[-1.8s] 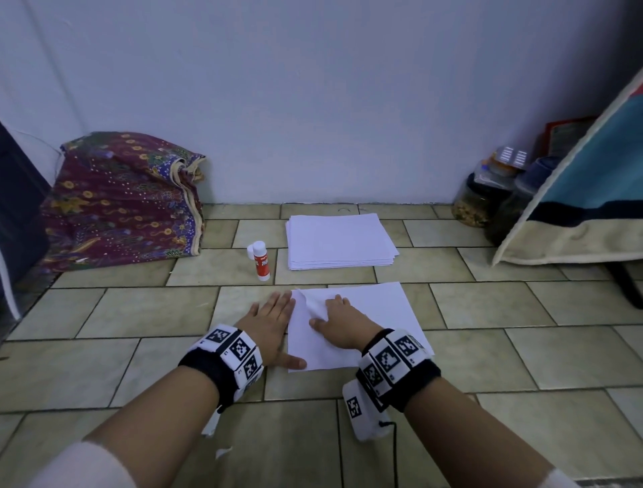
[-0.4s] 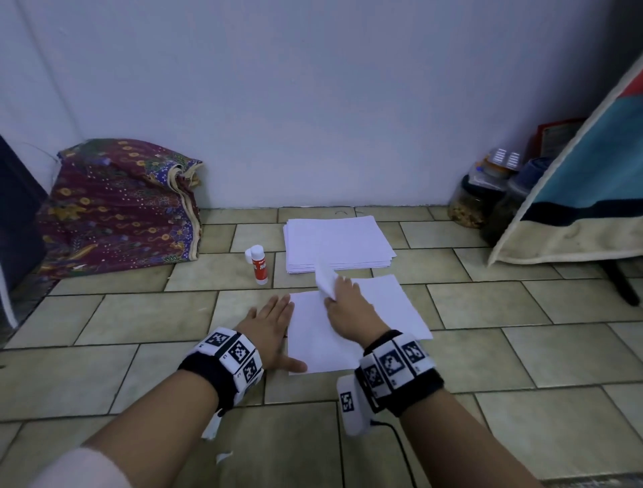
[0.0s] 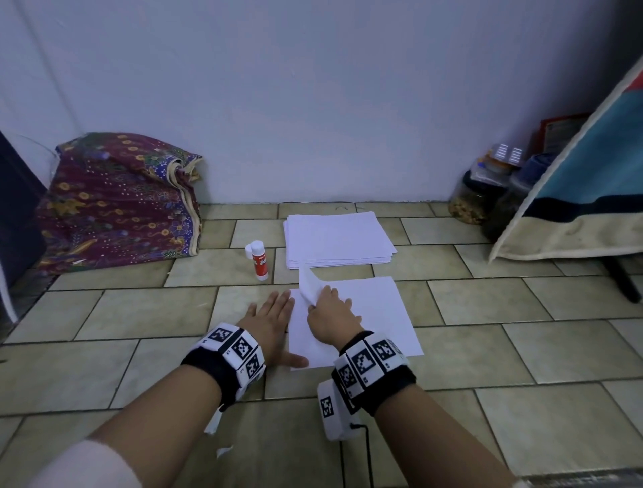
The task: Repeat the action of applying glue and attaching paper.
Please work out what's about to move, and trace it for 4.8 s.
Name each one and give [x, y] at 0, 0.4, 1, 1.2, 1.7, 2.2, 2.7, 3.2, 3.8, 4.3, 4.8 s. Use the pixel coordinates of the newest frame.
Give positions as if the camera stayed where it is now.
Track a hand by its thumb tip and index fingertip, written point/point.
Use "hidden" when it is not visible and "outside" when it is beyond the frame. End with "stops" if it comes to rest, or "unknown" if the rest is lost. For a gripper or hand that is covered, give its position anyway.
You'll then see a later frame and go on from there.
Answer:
white paper sheet: [354, 321] [354, 323] [354, 323] [354, 323] [354, 323] [354, 323] [353, 323] [353, 321] [346, 325] [346, 351] [346, 344]
left hand: [306, 362]/[290, 296] [306, 362]/[290, 297] [307, 361]/[291, 296] [306, 361]/[290, 297] [306, 361]/[286, 296] [307, 361]/[285, 293] [303, 339]/[293, 287] [299, 356]/[300, 290] [305, 350]/[293, 296] [312, 336]/[299, 308] [307, 341]/[288, 293]
right hand: [315, 307]/[329, 287] [317, 315]/[330, 294] [315, 318]/[329, 297] [313, 317]/[329, 296] [306, 322]/[311, 302] [308, 330]/[303, 314] [314, 341]/[307, 310] [311, 342]/[293, 289] [371, 316]/[387, 287] [307, 340]/[306, 311] [331, 308]/[336, 280]

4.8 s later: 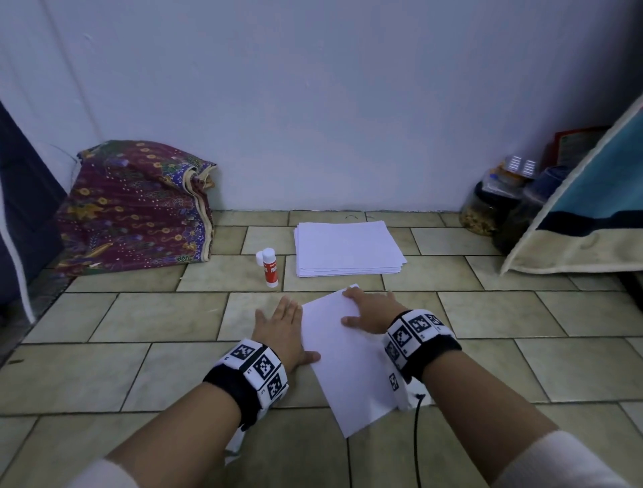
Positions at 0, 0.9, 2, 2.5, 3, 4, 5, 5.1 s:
white paper sheet: [355, 354] [355, 340] [346, 354] [349, 352] [341, 348] [347, 343] [345, 248] [343, 249]
left hand: [316, 350]/[297, 301] [320, 367]/[295, 302] [319, 356]/[304, 299] [319, 351]/[302, 305] [303, 366]/[292, 297] unknown
right hand: [340, 317]/[346, 289] [334, 327]/[336, 297] [321, 362]/[310, 303] [346, 342]/[359, 292] [349, 343]/[337, 300] [388, 348]/[379, 329] [370, 265]/[377, 236] [367, 269]/[381, 230]

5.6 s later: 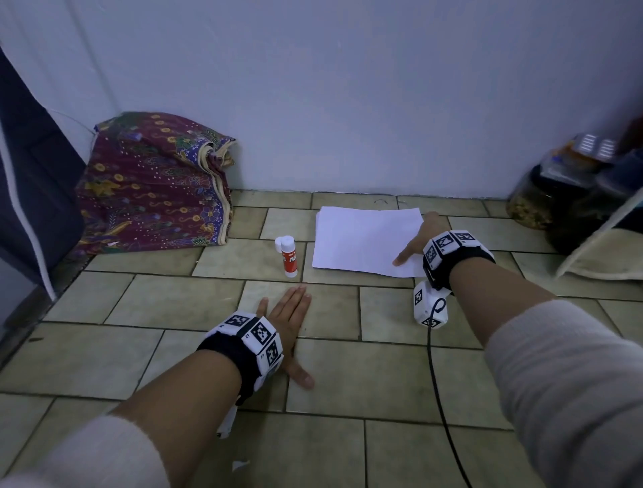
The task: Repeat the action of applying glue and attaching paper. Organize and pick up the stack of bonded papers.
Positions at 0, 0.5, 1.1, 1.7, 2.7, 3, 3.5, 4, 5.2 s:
stack of white papers: [367, 241] [366, 238] [365, 237] [384, 253] [361, 298] [359, 311] [353, 318] [351, 325] [356, 315]
left hand: [311, 386]/[306, 292] [311, 386]/[307, 291] [311, 386]/[307, 292] [311, 383]/[306, 291] [301, 306]/[299, 306] [305, 316]/[303, 317] [314, 314]/[300, 312] [299, 316]/[305, 324] [298, 319]/[308, 329]
right hand: [388, 267]/[420, 229] [397, 260]/[425, 230] [406, 240]/[427, 210] [427, 266]/[418, 256] [412, 326]/[400, 309] [405, 325]/[403, 327] [402, 332]/[399, 335] [414, 312]/[407, 307] [408, 345]/[398, 348]

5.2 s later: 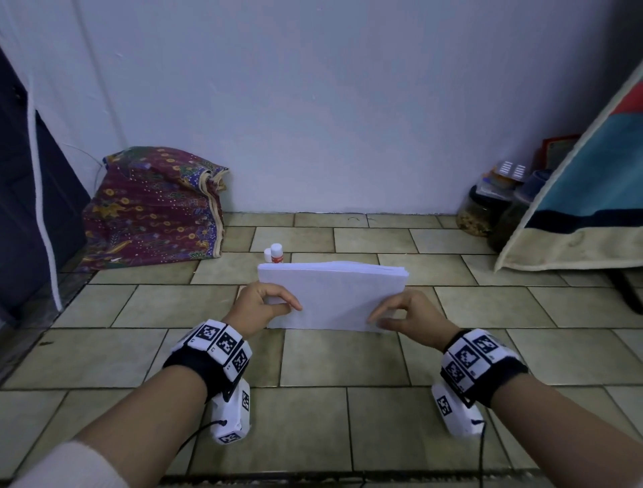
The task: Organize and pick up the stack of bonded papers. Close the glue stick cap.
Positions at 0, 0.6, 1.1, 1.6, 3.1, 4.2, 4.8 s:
stack of white papers: [335, 296] [336, 296] [334, 297] [332, 321] stops
red and white glue stick: [277, 256] [277, 256] [277, 256] [277, 256] [277, 256] [281, 239] [326, 243]
left hand: [288, 308]/[297, 310] [279, 317]/[295, 324] [276, 325]/[294, 317] [277, 340]/[288, 311] [312, 343]/[308, 297] [280, 238]/[273, 232] [322, 241]/[317, 219]
right hand: [379, 324]/[370, 323] [383, 317]/[375, 324] [385, 313]/[374, 301] [378, 330]/[363, 317] [328, 333]/[341, 296] [325, 333]/[340, 295] [352, 253]/[331, 274]

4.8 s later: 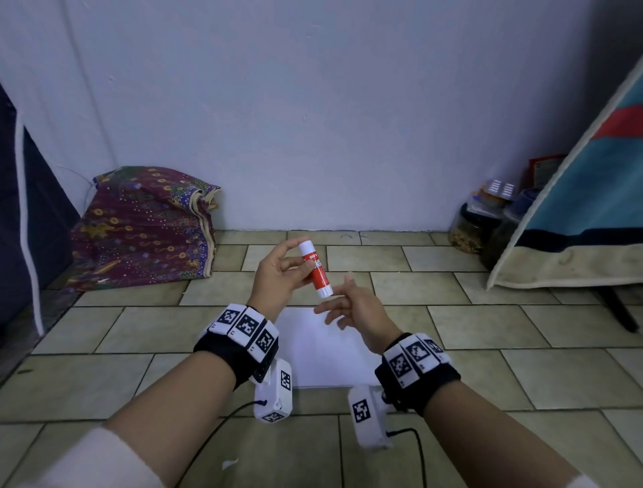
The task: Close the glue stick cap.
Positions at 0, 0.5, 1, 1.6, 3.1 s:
red and white glue stick: [315, 269] [314, 270] [307, 260] [295, 255] [294, 248]
left hand: [313, 263]/[308, 240] [311, 266]/[307, 244] [300, 255]/[296, 238] [299, 250]/[291, 242] [292, 263]/[295, 255]
right hand: [343, 275]/[322, 296] [322, 294]/[329, 285] [326, 276]/[319, 278] [322, 248]/[329, 261] [320, 260]/[314, 244]

